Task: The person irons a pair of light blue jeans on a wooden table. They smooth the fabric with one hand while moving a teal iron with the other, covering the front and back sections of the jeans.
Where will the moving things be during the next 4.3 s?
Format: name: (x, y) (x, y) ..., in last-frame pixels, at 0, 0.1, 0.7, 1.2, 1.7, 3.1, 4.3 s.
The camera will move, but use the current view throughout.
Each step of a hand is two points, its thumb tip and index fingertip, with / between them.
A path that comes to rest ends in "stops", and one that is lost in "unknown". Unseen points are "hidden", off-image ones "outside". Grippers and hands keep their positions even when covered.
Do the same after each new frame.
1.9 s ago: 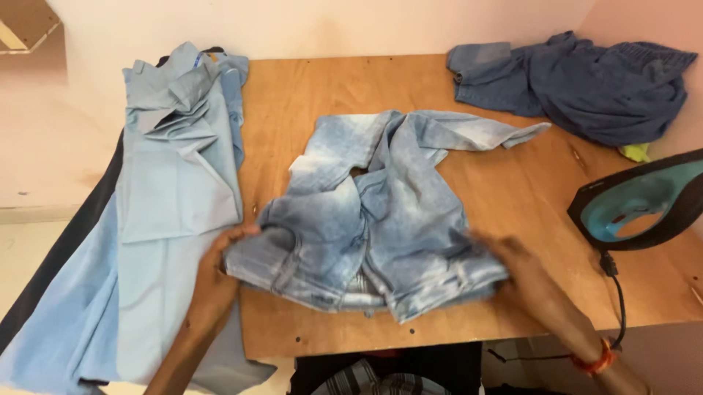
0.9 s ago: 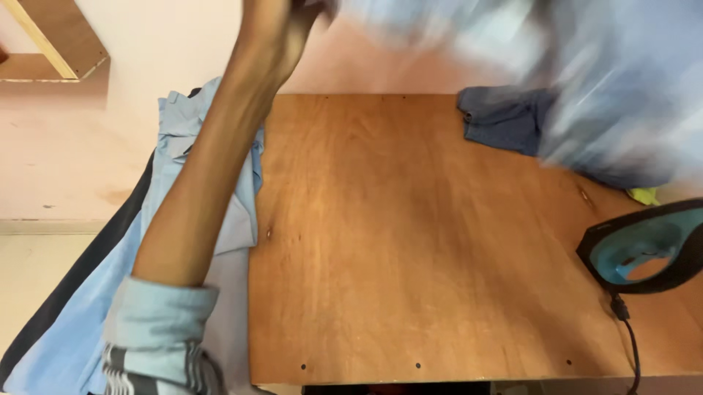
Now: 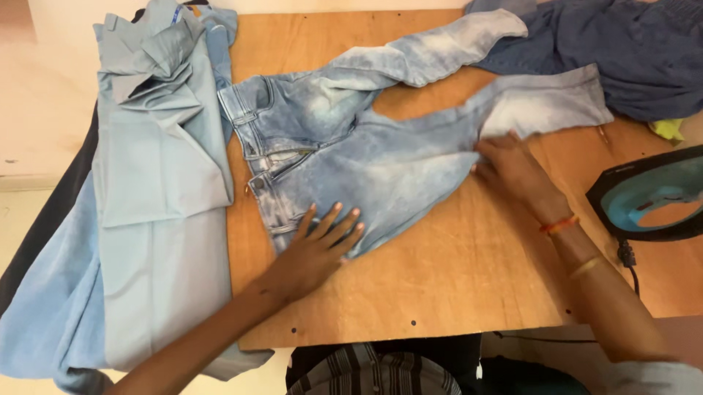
light blue faded jeans: (379, 148) (371, 163) (381, 175) (346, 181) (358, 185) (383, 179) (383, 179)
teal and black iron: (652, 197) (652, 197) (652, 197) outside outside (607, 233) (369, 235)
left hand: (341, 264)/(359, 228) (312, 272)/(336, 241) (339, 238)/(340, 202) (586, 188)/(583, 154) (668, 243)/(676, 213) (312, 213)/(307, 169) (322, 283)/(272, 220)
right hand: (475, 175)/(468, 154) (477, 201)/(474, 186) (585, 199)/(589, 185) outside outside (582, 214)/(599, 216) (364, 213)/(343, 189)

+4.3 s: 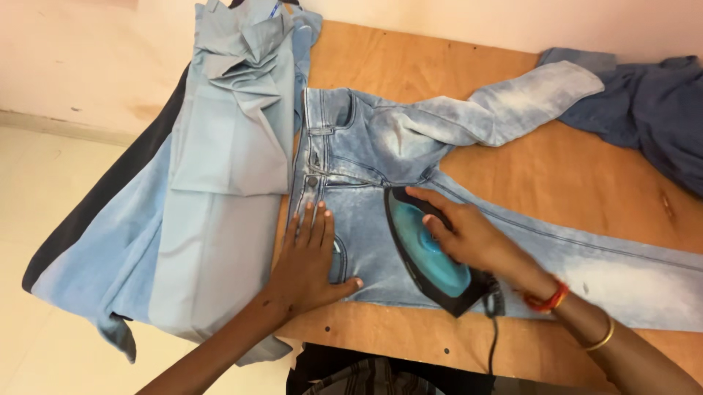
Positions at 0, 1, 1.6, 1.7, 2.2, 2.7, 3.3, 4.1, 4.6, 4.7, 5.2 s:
teal and black iron: (434, 250) (409, 246) (415, 261) (414, 261) (441, 280) (465, 292) (398, 257) (343, 255) (382, 264) (394, 260) (417, 272)
left hand: (359, 283)/(324, 212) (396, 230)/(408, 234) (421, 212)/(428, 230) (426, 217)/(430, 236) (466, 235)/(461, 256) (488, 250)/(480, 269) (408, 217)/(408, 238) (345, 212)/(347, 234) (388, 221)/(384, 245) (400, 216)/(397, 240) (414, 229)/(419, 258)
right hand: (421, 225)/(402, 197) (503, 204)/(492, 209) (498, 246)/(479, 223) (500, 243)/(480, 220) (514, 232)/(495, 210) (526, 219)/(518, 194) (509, 245)/(490, 224) stops

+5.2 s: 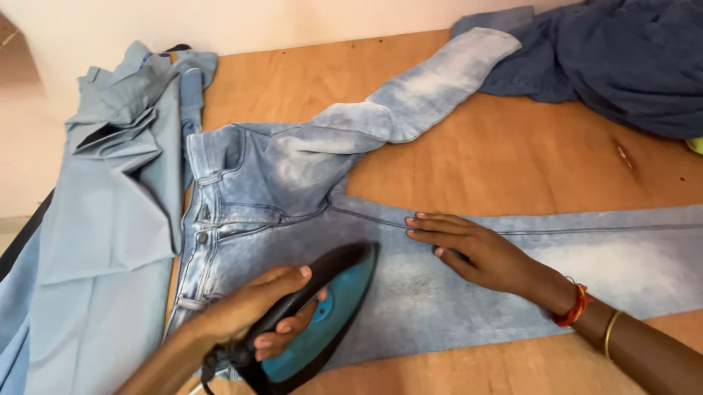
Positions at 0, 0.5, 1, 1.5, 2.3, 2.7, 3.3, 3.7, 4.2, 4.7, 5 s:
teal and black iron: (312, 318) (322, 305) (346, 311) (371, 295) (388, 291) (441, 287) (464, 324) (426, 309) (363, 305) (365, 309) (389, 311)
left hand: (304, 268)/(322, 299) (315, 247)/(344, 266) (367, 252)/(375, 279) (363, 230)/(378, 249) (331, 228)/(343, 202) (329, 229)/(342, 203) (333, 230)/(346, 204) (331, 230)/(347, 206) (322, 210)/(338, 203) (313, 189)/(328, 195) (316, 217)/(328, 213)
right hand: (436, 252)/(408, 234) (433, 249)/(406, 232) (455, 239)/(419, 213) (449, 235)/(432, 210) (386, 259)/(385, 208) (431, 256)/(420, 217) (454, 309)/(436, 266) (431, 314)/(388, 269) (363, 311)/(328, 275) (359, 295)/(338, 255) (388, 285)/(369, 270)

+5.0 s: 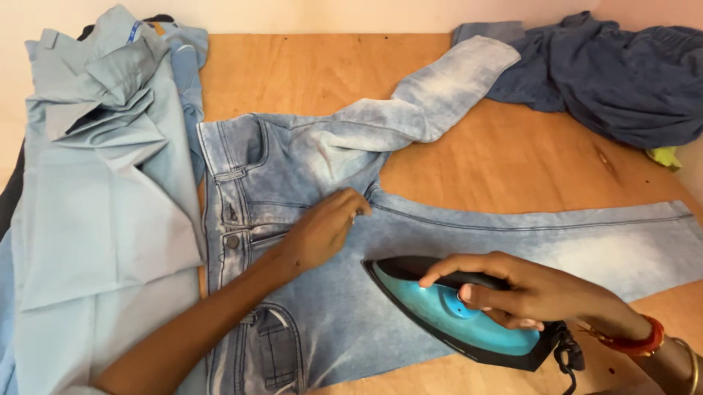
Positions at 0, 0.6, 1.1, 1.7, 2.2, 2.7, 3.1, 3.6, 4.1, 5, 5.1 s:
teal and black iron: (461, 309) (483, 299) (492, 282) (522, 272) (577, 274) (653, 253) (628, 286) (685, 262) outside outside outside
left hand: (349, 218)/(363, 214) (363, 238)/(368, 230) (362, 236)/(366, 229) (359, 236)/(365, 228) (359, 235)/(364, 228) (358, 235)/(364, 226) (356, 236)/(361, 228) (353, 233)/(360, 224) (350, 231)/(358, 223) (354, 235)/(361, 228) (355, 236)/(361, 228)
right hand: (460, 284)/(429, 271) (482, 272)/(456, 235) (495, 255)/(467, 223) (524, 244)/(502, 217) (580, 243)/(557, 219) (654, 221)/(639, 201) (629, 264)/(601, 237) (692, 236)/(662, 211) outside/(690, 200) outside/(702, 213) outside/(691, 201)

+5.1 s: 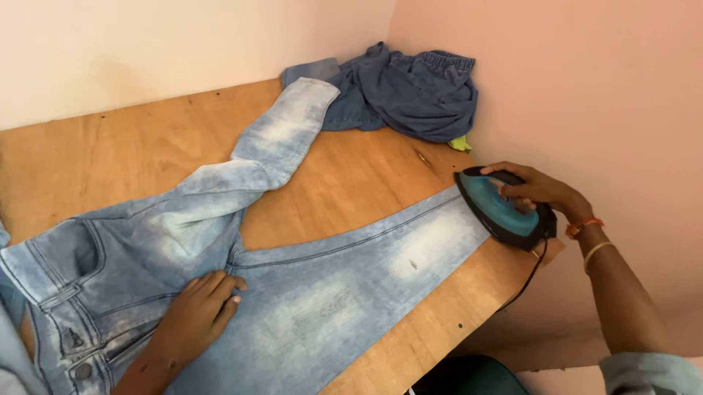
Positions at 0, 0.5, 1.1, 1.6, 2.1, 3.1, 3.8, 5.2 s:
teal and black iron: (504, 206) (502, 229) (482, 234) (465, 228) (448, 254) (383, 303) (338, 337) (229, 394)
left hand: (237, 300)/(241, 289) (239, 301)/(242, 290) (243, 300)/(246, 289) (241, 303)/(244, 291) (242, 303)/(243, 293) (244, 302)/(248, 292) (217, 304)/(226, 289) (122, 358)/(161, 322)
right hand: (502, 194)/(483, 175) (497, 210)/(481, 194) (478, 212)/(462, 198) (461, 208)/(444, 193) (445, 239)/(416, 219) (374, 289)/(349, 259) (325, 319)/(295, 291) outside/(154, 389)

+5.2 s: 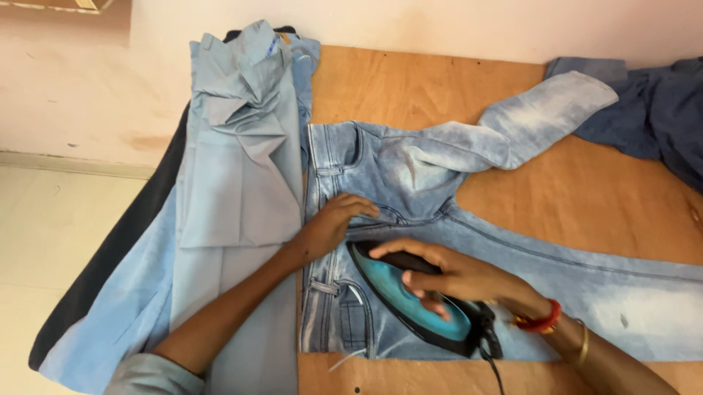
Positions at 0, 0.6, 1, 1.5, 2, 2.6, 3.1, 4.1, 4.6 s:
teal and black iron: (421, 294) (439, 319) (447, 346) (432, 352) (477, 324) (544, 331) (583, 322) (691, 357) (661, 312)
left hand: (341, 225)/(375, 216) (360, 228)/(377, 221) (356, 226)/(376, 220) (356, 224)/(378, 216) (359, 226)/(380, 219) stops
right hand: (401, 282)/(372, 256) (426, 307)/(398, 275) (442, 340)/(406, 301) (440, 358)/(409, 320) (477, 294)/(471, 254) (546, 299)/(529, 263) (599, 289)/(583, 254) (695, 318)/(673, 280) (684, 282)/(669, 254)

